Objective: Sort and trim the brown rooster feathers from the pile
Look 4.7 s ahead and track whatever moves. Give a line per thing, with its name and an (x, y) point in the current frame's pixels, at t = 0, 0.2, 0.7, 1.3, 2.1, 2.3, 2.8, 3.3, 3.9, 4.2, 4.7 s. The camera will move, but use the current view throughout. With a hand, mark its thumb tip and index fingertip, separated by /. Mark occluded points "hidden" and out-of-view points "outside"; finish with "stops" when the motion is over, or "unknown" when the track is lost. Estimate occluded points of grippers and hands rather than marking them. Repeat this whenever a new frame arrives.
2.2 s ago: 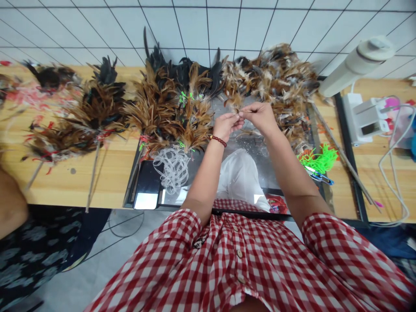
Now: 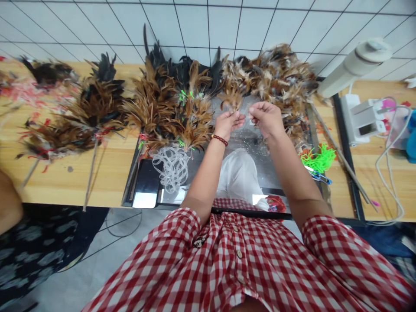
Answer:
small bunch of brown feathers: (233, 100) (234, 100) (232, 98) (231, 98) (241, 104) (235, 100) (227, 95) (224, 95) hidden hidden hidden
fan of brown rooster feathers: hidden hidden hidden hidden hidden hidden hidden (253, 118) (266, 102) (258, 102) (257, 106)
left hand: (242, 110)/(240, 114) (242, 110)/(240, 114) (239, 111)/(239, 113) (239, 111)/(239, 113) (246, 118)/(247, 120) (241, 114)/(243, 115) (236, 109)/(237, 111) (231, 107)/(233, 108) (230, 119)/(234, 116) (259, 113)/(250, 119) (259, 115)/(247, 118)
right hand: (246, 107)/(253, 110) (243, 104)/(247, 107) (240, 112)/(244, 111) (244, 117)/(247, 120) (247, 109)/(250, 113) (264, 110)/(262, 109) (261, 107)/(260, 107) (254, 116)/(255, 118) (261, 118)/(265, 119) (255, 115)/(258, 120) (253, 119)/(258, 123)

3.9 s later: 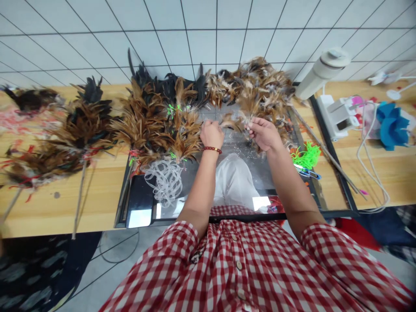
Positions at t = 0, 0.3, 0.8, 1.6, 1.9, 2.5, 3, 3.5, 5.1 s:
fan of brown rooster feathers: (249, 110) (242, 111) (241, 114) (239, 117) (230, 114) (242, 109) (237, 121) (237, 114) (177, 100)
left hand: (218, 128)/(222, 125) (244, 120)/(236, 127) (244, 122)/(233, 126) (239, 121)/(233, 122) (241, 118)/(230, 118) (237, 126)/(236, 126) (241, 131)/(233, 129) (235, 122)/(233, 128) (181, 121)/(181, 123)
right hand: (246, 124)/(251, 125) (240, 123)/(244, 126) (239, 126)/(245, 129) (243, 120)/(248, 125) (235, 125)/(239, 129) (236, 124)/(241, 127) (237, 130)/(240, 132) (239, 127)/(243, 127) (249, 115)/(246, 113)

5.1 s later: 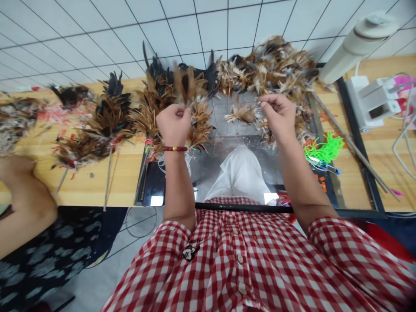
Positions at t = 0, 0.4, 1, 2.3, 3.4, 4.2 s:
fan of brown rooster feathers: (187, 88) (196, 103) hidden hidden hidden hidden
clump of pale downy feathers: (240, 114) (240, 114) (240, 114) (240, 114) (251, 103) (254, 106)
left hand: (190, 109)/(191, 112) (202, 116)/(205, 114) (233, 116)/(233, 119) (221, 94)/(219, 97) (216, 94)/(216, 97) (218, 90)/(215, 95)
right hand: (261, 101)/(258, 100) (281, 104)/(281, 107) (263, 114)/(259, 114) (214, 154)/(215, 134) (254, 128)/(250, 115) (254, 123)/(251, 113)

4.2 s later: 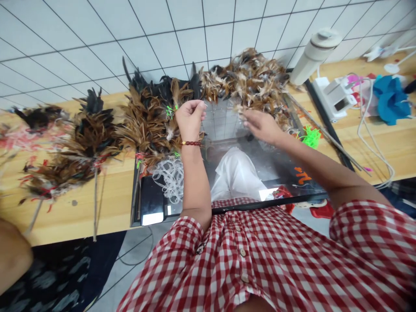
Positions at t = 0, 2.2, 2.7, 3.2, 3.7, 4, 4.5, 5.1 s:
thin tuft of short brown feathers: hidden hidden hidden hidden hidden hidden (227, 122) (223, 114)
left hand: (204, 100)/(202, 104) (215, 107)/(216, 101) (219, 124)/(222, 118) (227, 119)/(227, 124) (215, 120)/(214, 122) (217, 121)/(215, 123) (228, 125)/(227, 127) (224, 123)/(224, 126)
right hand: (241, 126)/(237, 117) (247, 106)/(246, 107) (238, 115)/(236, 116) (227, 116)/(228, 119) (251, 116)/(248, 116) (245, 115)/(244, 114) (233, 123)/(231, 123) (247, 118)/(246, 117)

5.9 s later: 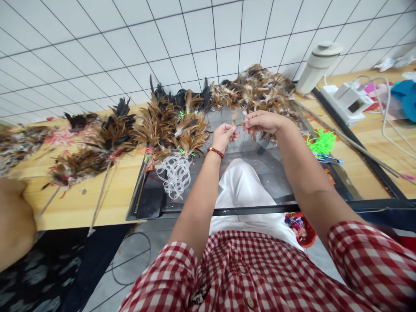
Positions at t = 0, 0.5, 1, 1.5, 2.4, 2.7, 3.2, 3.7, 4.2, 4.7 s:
thin tuft of short brown feathers: (235, 117) (244, 121) (231, 116) (228, 116) (222, 115) (223, 116) (232, 117) (224, 115) (233, 116) (233, 116)
right hand: (238, 129)/(247, 130) (243, 128)/(246, 129) (248, 125)/(251, 125) (245, 125)/(242, 128) (231, 129)/(228, 117) (227, 125)/(231, 126) (229, 124)/(240, 126) (231, 130)/(226, 113) (228, 124)/(243, 126) (229, 124)/(234, 126)

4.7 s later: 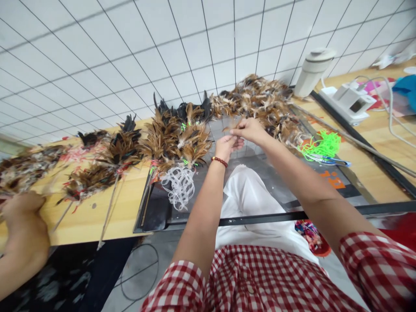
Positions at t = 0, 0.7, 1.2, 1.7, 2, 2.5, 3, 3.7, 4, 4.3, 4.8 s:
thin tuft of short brown feathers: (233, 126) (222, 127) (232, 127) (221, 127) (221, 125) (232, 126) (222, 127) (220, 125) (219, 126) (228, 126) (234, 130)
left hand: (238, 136)/(238, 139) (232, 134)/(232, 136) (236, 136)/(238, 138) (230, 133)/(231, 134) (231, 134)/(232, 134) (239, 138)/(240, 139) (232, 135)/(233, 135) (230, 133)/(230, 134) (229, 133)/(230, 134) (235, 134)/(234, 137) (240, 136)/(239, 139)
right hand: (230, 133)/(236, 136) (230, 139)/(227, 128) (233, 129)/(236, 129) (245, 136)/(243, 137) (240, 133)/(236, 136) (240, 133)/(233, 130) (238, 139)/(230, 123) (249, 133)/(251, 131) (249, 129)/(245, 130) (244, 133)/(240, 136) (251, 122)/(247, 123)

